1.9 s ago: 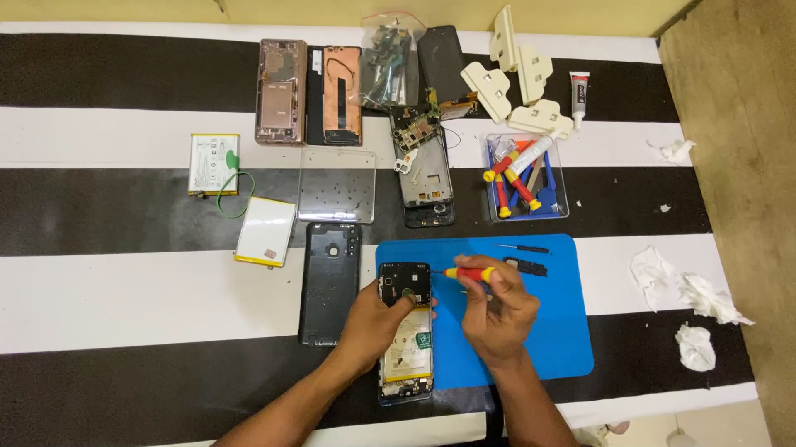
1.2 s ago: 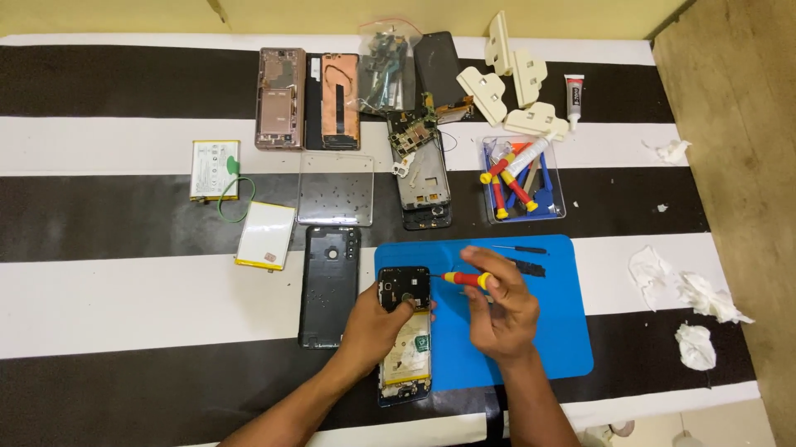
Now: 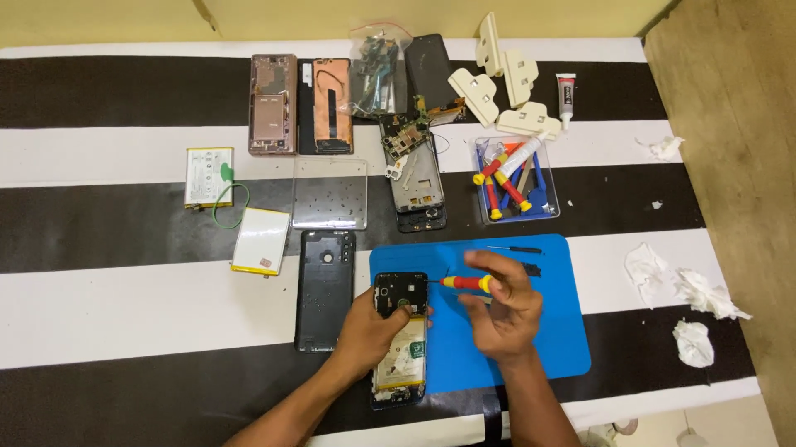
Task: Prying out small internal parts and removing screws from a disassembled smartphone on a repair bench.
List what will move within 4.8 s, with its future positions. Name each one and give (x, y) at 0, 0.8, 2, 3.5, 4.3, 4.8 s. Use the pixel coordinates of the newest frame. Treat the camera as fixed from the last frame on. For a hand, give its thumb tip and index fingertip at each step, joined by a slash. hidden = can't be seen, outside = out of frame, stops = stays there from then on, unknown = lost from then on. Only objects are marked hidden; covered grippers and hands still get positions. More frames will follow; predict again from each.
opened smartphone with exposed battery: (399, 340) (400, 343) (398, 343) (375, 323) (251, 276) (224, 272)
red and yellow screwdriver: (461, 283) (462, 290) (464, 300) (454, 318) (436, 297) (436, 297)
metal tweezers: hidden hidden hidden (482, 301) (503, 255) (357, 295)
left hand: (410, 307)/(409, 300) (412, 309)/(408, 303) (414, 306)/(420, 302) (385, 289)/(392, 274) (234, 237)/(245, 223) (200, 239)/(203, 218)
right hand: (462, 297)/(489, 279) (462, 292)/(463, 287) (455, 311)/(482, 309) (467, 306)/(484, 287) (493, 277)/(496, 251) (361, 297)/(356, 292)

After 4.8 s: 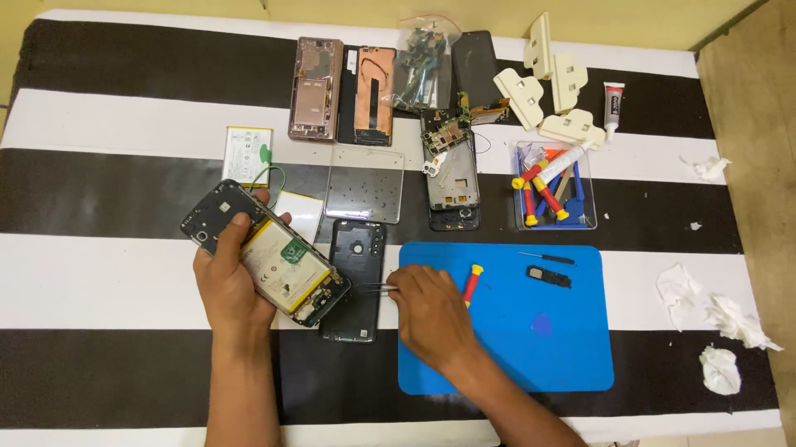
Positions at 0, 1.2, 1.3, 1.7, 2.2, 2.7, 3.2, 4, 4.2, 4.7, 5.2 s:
opened smartphone with exposed battery: (266, 253) (306, 265) (345, 282) (427, 356) (424, 360) (424, 360) (427, 356) stops
metal tweezers: (388, 288) (451, 299) (502, 308) (512, 311) (487, 301) (487, 303) (487, 304) (485, 306) (487, 304) (498, 308) (487, 311)
left hand: (247, 217)/(250, 196) (303, 226)/(305, 214) (347, 243)/(354, 227) (458, 323)/(463, 315) (459, 333)/(463, 323) (458, 333)/(456, 330) (453, 328)/(454, 321) (459, 314)/(459, 327) (460, 314)/(461, 321) (456, 309)/(462, 316) (454, 308)/(463, 313)
right hand: (393, 290)/(387, 285) (452, 307)/(450, 296) (498, 313)/(497, 308) (513, 306)/(511, 306) (492, 292)/(482, 297) (498, 295)/(487, 302) (504, 296)/(490, 305) (505, 300)/(486, 306) (513, 300)/(493, 303) (506, 306)/(499, 304) (501, 309)/(489, 311)

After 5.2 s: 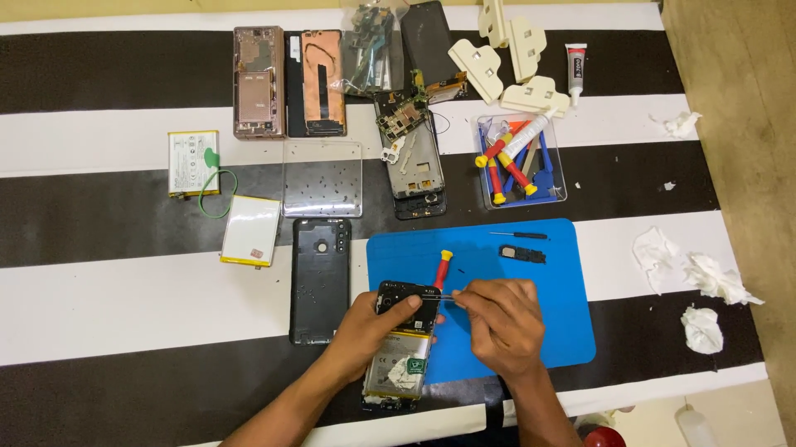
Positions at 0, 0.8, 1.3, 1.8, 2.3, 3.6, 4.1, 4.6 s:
right hand: (468, 294)/(456, 298) (458, 302)/(456, 298) (461, 296)/(458, 291) (457, 297)/(454, 293) (457, 299)/(453, 297) (457, 299)/(454, 295) (456, 302)/(452, 300) (453, 305)/(450, 300)

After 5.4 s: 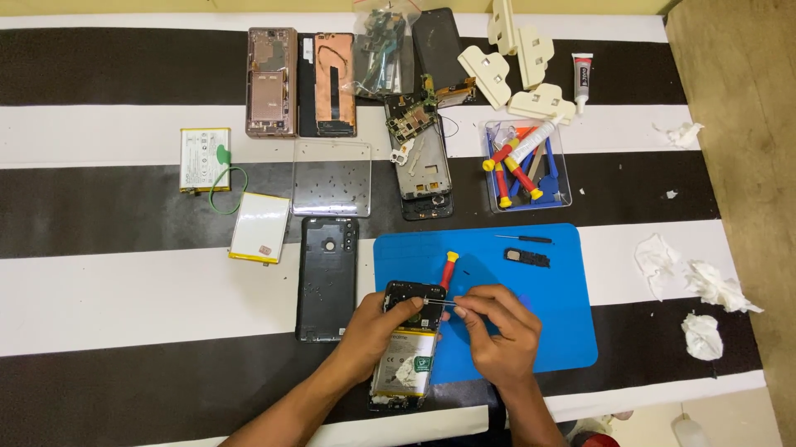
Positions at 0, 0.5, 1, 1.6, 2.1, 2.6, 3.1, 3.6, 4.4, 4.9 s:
opened smartphone with exposed battery: (407, 346) (407, 347) (407, 346) (408, 348) (408, 350) (411, 353) (407, 347) (392, 319) stops
metal tweezers: (456, 304) (458, 302) (458, 304) (461, 307) (462, 307) (466, 315) (462, 306) (485, 335) (466, 401) (462, 398)
left hand: (421, 299)/(428, 303) (421, 298)/(430, 306) (422, 298)/(437, 306) (422, 300)/(427, 309) (424, 302)/(424, 317) (428, 309)/(430, 316) (412, 296)/(424, 302) (384, 272)/(407, 275) (379, 270)/(402, 267) (380, 272)/(403, 267)
right hand: (459, 305)/(456, 298) (465, 301)/(459, 301) (466, 301)/(459, 301) (462, 308)/(461, 302) (462, 307)/(461, 302) (467, 313)/(462, 309) (465, 312)/(462, 301) (476, 338)/(477, 328) (471, 408)/(468, 399) (467, 404)/(464, 399)

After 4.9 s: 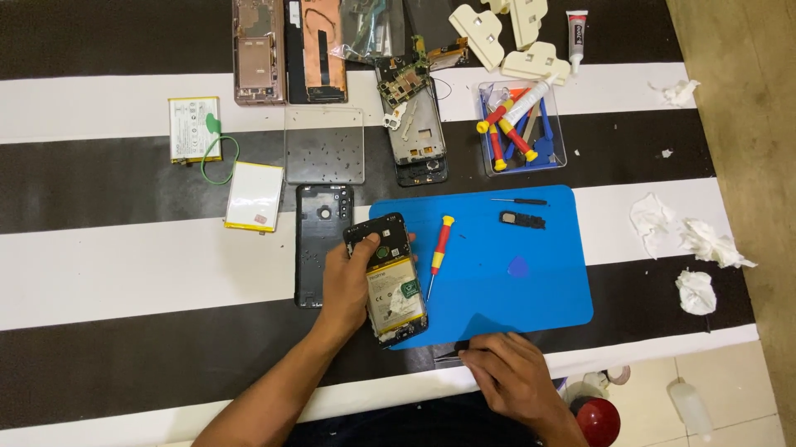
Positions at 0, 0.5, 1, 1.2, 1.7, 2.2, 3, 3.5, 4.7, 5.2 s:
opened smartphone with exposed battery: (387, 279) (382, 278) (389, 282) (394, 284) (397, 286) (397, 287) (397, 291) (396, 291) (403, 294) (403, 291)
metal tweezers: (461, 355) (477, 291) (485, 246) (486, 245) (483, 241) (483, 244) (487, 243) (488, 242) (482, 240) (470, 242)
left hand: (376, 234)/(400, 230) (368, 232)/(392, 228) (394, 224)/(410, 244) (401, 228)/(415, 247) (405, 237)/(416, 259) (406, 237)/(415, 260) (392, 244)/(408, 249) (392, 244)/(406, 253) (409, 244)/(416, 264) (405, 244)/(412, 264)
right hand: (466, 361)/(463, 356) (480, 301)/(478, 292) (488, 249)/(482, 244) (490, 246)/(484, 241) (487, 244)/(481, 237) (486, 245)/(481, 242) (489, 247)/(487, 239) (490, 249)/(489, 240) (489, 252)/(474, 241) (468, 244)/(465, 241)

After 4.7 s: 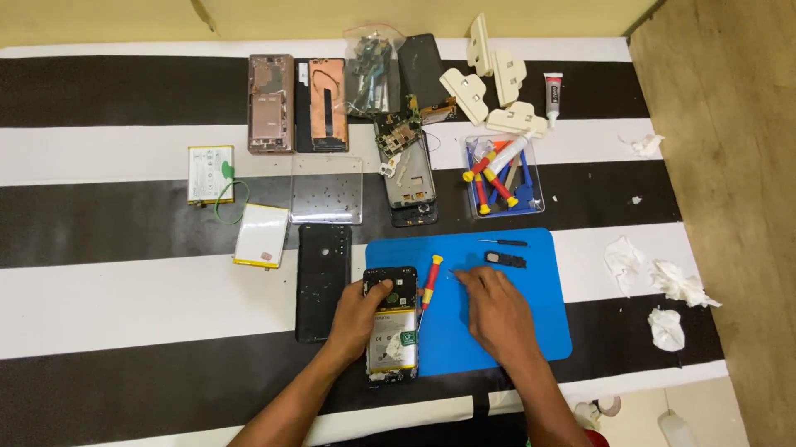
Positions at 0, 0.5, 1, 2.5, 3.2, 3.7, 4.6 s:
metal tweezers: (465, 277) (455, 279) (468, 286) (458, 286) (445, 303) (432, 303) (430, 302)
right hand: (471, 289)/(458, 278) (453, 281)/(450, 277) (467, 285)/(462, 284) (457, 291)/(461, 284) (445, 305)/(443, 304) (429, 302)/(435, 305) (427, 301)/(434, 304)

